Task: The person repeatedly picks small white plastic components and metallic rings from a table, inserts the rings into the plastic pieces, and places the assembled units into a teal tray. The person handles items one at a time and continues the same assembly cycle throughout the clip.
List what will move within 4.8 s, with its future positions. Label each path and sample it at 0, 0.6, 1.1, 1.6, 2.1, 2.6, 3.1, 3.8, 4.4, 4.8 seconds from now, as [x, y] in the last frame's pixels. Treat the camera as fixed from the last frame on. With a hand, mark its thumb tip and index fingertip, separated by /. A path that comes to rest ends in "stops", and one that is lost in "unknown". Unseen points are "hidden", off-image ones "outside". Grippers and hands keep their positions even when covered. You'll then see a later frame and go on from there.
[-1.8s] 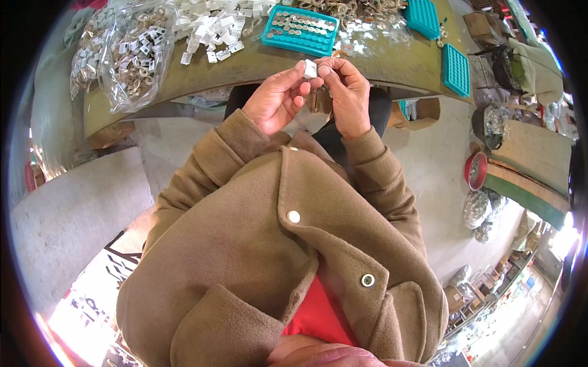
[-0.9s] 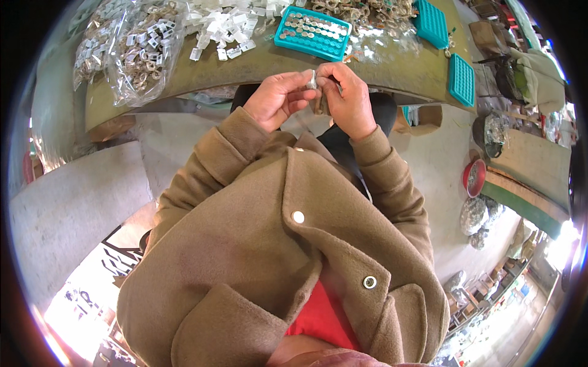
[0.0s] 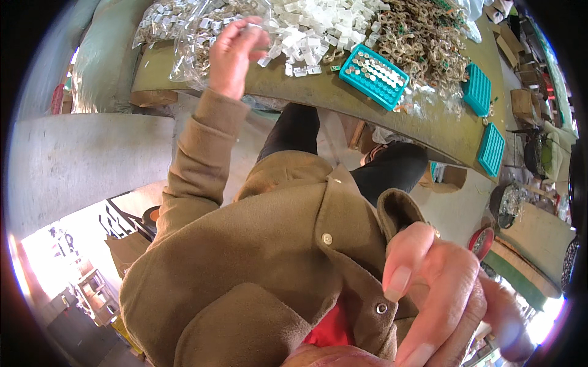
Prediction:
small white hinged plastic case: [266, 61] [270, 60] [273, 60] [282, 70] [282, 67] [317, 87] [331, 93] [348, 101] [358, 86] [379, 94]
coiled light wire with green circuit board: [333, 62] [333, 62] [332, 59] [343, 46] [306, 78] [326, 110] [337, 117] [366, 115] [362, 139] [371, 133]
left hand: [253, 29]/[259, 20] [292, 67]/[282, 70] [278, 62]/[281, 61] [280, 58]/[288, 58] [299, 60]/[311, 58] [334, 89]/[336, 91] [346, 98]/[345, 100] [362, 106]/[362, 104] [367, 79]/[375, 92] [369, 97]/[374, 92]
right hand: [475, 359]/outside [424, 232]/[406, 234] [338, 71]/[340, 66] [350, 40]/[349, 37] [315, 83]/[313, 80] [343, 83]/[346, 83] [364, 99]/[363, 85] [378, 103]/[381, 103] [371, 114]/[372, 116] [382, 109]/[379, 109]

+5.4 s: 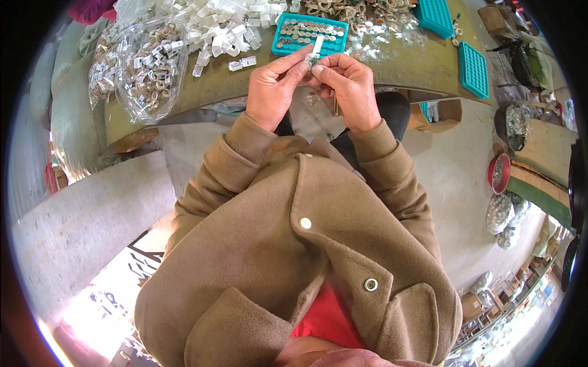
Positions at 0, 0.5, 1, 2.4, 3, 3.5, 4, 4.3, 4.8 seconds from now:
small white hinged plastic case: [316, 50] [305, 61] [291, 63] [288, 61] [283, 56] [285, 64] [267, 58] [267, 55] [289, 57]
coiled light wire with green circuit board: [311, 95] [317, 103] [311, 86] [300, 87] [294, 84] [290, 94] [285, 80] [283, 79] [299, 87]
silver button cell battery: hidden hidden hidden hidden [299, 48] [282, 72] hidden hidden hidden
silver button cell battery: hidden hidden hidden hidden hidden hidden hidden [292, 40] [291, 60]
left hand: [307, 66]/[310, 48] [300, 68]/[306, 64] [288, 68]/[297, 64] [287, 72]/[294, 68] [281, 68]/[288, 64] [281, 75]/[288, 69] [266, 63]/[274, 65] [265, 62]/[274, 63] [287, 71]/[296, 70]
right hand: [317, 67]/[315, 69] [311, 80]/[313, 74] [314, 73]/[321, 67] [310, 41]/[311, 37] [301, 49]/[304, 43] [291, 73]/[290, 70] [285, 45]/[280, 41] [297, 37]/[297, 35] [296, 61]/[297, 55]

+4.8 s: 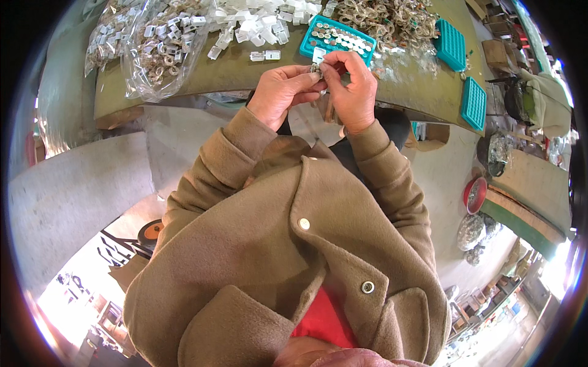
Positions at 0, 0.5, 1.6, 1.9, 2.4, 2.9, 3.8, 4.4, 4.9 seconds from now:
small white hinged plastic case: [318, 61] [320, 67] [333, 79] [327, 81] [340, 103] [349, 101] [350, 97] [344, 100] [343, 101]
coiled light wire with green circuit board: [321, 92] hidden [329, 113] [328, 110] [335, 126] [335, 121] [333, 128] [330, 127] [327, 126]
left hand: [313, 74]/[320, 74] [316, 80]/[319, 69] [318, 80]/[328, 81] [314, 74]/[323, 82] [337, 100]/[343, 105] [347, 99]/[352, 104] [341, 88]/[350, 101] [345, 94]/[345, 103] [341, 95]/[344, 105]
right hand: [325, 67]/[328, 61] [328, 77]/[326, 73] [339, 75]/[324, 69] [325, 94]/[324, 70] [348, 115]/[355, 96] [370, 102]/[377, 89] [363, 95]/[360, 93] [352, 99]/[351, 98] [352, 104]/[350, 101]

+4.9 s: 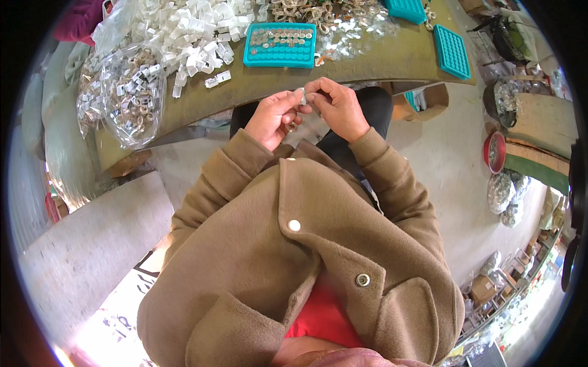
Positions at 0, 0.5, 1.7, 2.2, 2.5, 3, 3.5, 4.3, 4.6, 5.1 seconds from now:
small white hinged plastic case: [301, 95] [286, 93] [266, 79] hidden hidden hidden hidden [238, 114] [234, 107] [228, 96]
coiled light wire with green circuit board: [293, 125] [291, 116] [285, 98] [264, 78] [247, 79] [244, 103] hidden hidden hidden hidden
small white hinged plastic case: [218, 79] [218, 79] [218, 79] [218, 79] [218, 79] [218, 79] [218, 79] [218, 79] [222, 78] [245, 75]
coiled light wire with green circuit board: hidden [322, 24] outside outside [244, 37] [254, 66] [263, 86] [262, 104] [258, 111] [252, 96]
left hand: [296, 90]/[304, 99] [290, 79]/[298, 83] [271, 58]/[282, 57] [239, 41]/[250, 34] [215, 46]/[223, 45] [251, 61]/[251, 62] [257, 68]/[260, 67] [256, 107]/[256, 106] [216, 89]/[214, 79] [247, 89]/[247, 79]
right hand: [312, 95]/[309, 93] [325, 20]/[330, 29] outside outside [249, 37]/[250, 39] [258, 55]/[252, 45] [267, 63]/[266, 60] [268, 84]/[269, 83] [262, 95]/[265, 95] [253, 81]/[254, 80]

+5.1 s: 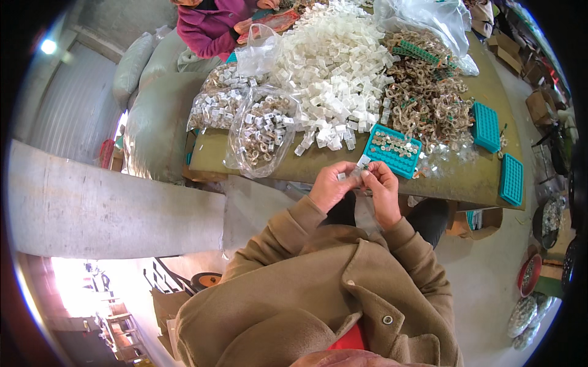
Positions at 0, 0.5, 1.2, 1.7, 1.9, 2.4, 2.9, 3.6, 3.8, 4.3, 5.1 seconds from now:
small white hinged plastic case: [342, 175] hidden hidden hidden hidden [350, 182] [347, 183] [351, 184] [349, 182] stops
coiled light wire with green circuit board: hidden hidden hidden hidden hidden [360, 210] [348, 203] [348, 203] stops
coiled light wire with green circuit board: [360, 184] [361, 187] [365, 191] [362, 185] [364, 187] [371, 193] [368, 187] stops
left hand: [359, 177]/[360, 168] [356, 173]/[361, 166] [362, 177]/[365, 170] [359, 172]/[364, 175] [357, 166]/[364, 169] [358, 159]/[366, 159] [352, 166]/[359, 166] [359, 171]/[365, 170] [356, 167]/[363, 167] stops
right hand: [366, 173]/[366, 173] [371, 175]/[369, 174] [367, 179]/[367, 180] [373, 180]/[374, 176] [376, 176]/[379, 175] [380, 175]/[387, 172] [388, 172]/[389, 170] [389, 148]/[387, 144] [389, 147]/[384, 141] [386, 152]/[383, 149] [385, 151]/[384, 148]

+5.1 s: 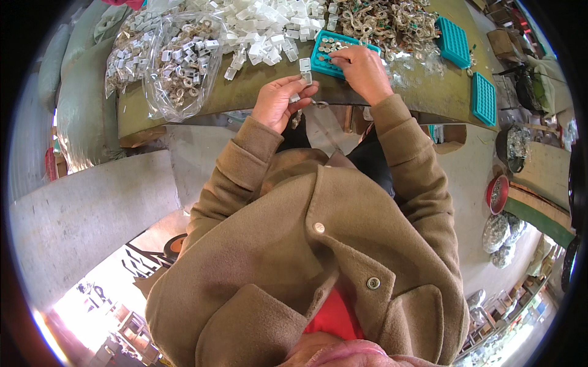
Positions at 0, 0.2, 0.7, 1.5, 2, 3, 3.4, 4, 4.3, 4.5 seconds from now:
small white hinged plastic case: [294, 98] [295, 98] [296, 98] hidden hidden hidden hidden hidden hidden [309, 111]
small white hinged plastic case: [306, 71] [306, 71] [308, 70] [307, 75] [309, 75] [298, 62] [301, 67] [310, 66] [318, 70] [326, 81]
coiled light wire with green circuit board: [319, 104] [319, 103] [318, 103] hidden hidden [310, 95] [313, 104] [318, 119] [320, 124] [322, 131]
silver button cell battery: hidden [330, 59] [316, 73] [308, 82] hidden hidden hidden hidden hidden hidden
silver button cell battery: hidden hidden hidden hidden hidden [310, 59] [300, 73] hidden hidden hidden
left hand: [301, 80]/[307, 77] [302, 80]/[309, 77] [305, 80]/[310, 75] [305, 87]/[310, 82] [306, 85]/[311, 80] [297, 76]/[302, 70] [300, 78]/[307, 72] [306, 81]/[309, 70] [315, 83]/[322, 79] [312, 84]/[321, 84]
right hand: [336, 59]/[333, 57] [334, 60]/[333, 59] [319, 74]/[327, 70] [315, 87]/[316, 83] [317, 84]/[314, 81] [314, 65]/[314, 57] [310, 73]/[305, 67] [313, 71]/[316, 55] [318, 71]/[319, 75] [327, 74]/[313, 84]

